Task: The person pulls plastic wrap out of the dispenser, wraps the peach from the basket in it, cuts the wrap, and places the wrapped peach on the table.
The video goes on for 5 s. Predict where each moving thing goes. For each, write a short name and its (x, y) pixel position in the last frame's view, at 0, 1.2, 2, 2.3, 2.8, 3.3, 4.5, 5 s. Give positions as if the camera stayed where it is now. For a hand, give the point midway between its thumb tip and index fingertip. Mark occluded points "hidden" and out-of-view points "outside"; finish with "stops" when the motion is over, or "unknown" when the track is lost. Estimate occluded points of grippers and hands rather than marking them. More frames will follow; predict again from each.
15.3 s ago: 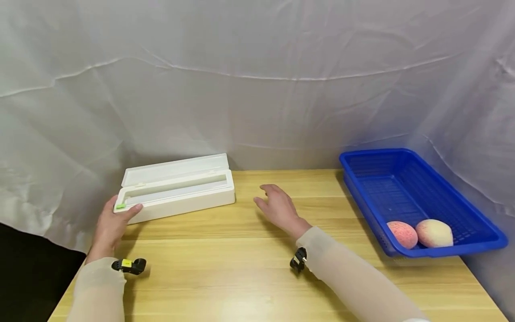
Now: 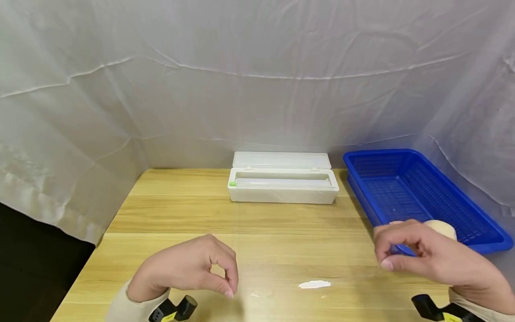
clear plastic wrap sheet: (298, 250) (288, 255) stops
left hand: (233, 296) (233, 319) (233, 308) (247, 255) (247, 247) (249, 236) (253, 245) (253, 245)
right hand: (387, 266) (356, 315) (351, 302) (330, 262) (326, 251) (327, 243) (372, 203) unknown

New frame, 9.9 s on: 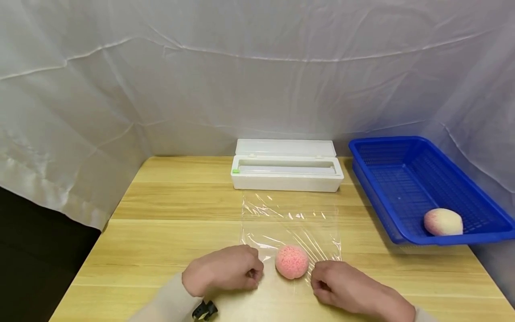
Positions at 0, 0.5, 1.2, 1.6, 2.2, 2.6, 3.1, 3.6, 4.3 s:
clear plastic wrap sheet: (291, 236) (290, 232) (289, 224) (290, 220) (290, 218) (290, 214) (289, 210) (287, 208) (285, 202)
pink peach: (292, 261) (292, 261) (288, 251) (287, 245) (287, 242) (286, 240) (286, 235) (286, 232) (286, 225)
left hand: (255, 282) (278, 265) (293, 250) (290, 241) (290, 235) (288, 232) (286, 222) (261, 241) (247, 216)
right hand: (319, 292) (321, 280) (318, 263) (324, 243) (340, 236) (292, 243) (288, 237) (288, 231) (288, 228)

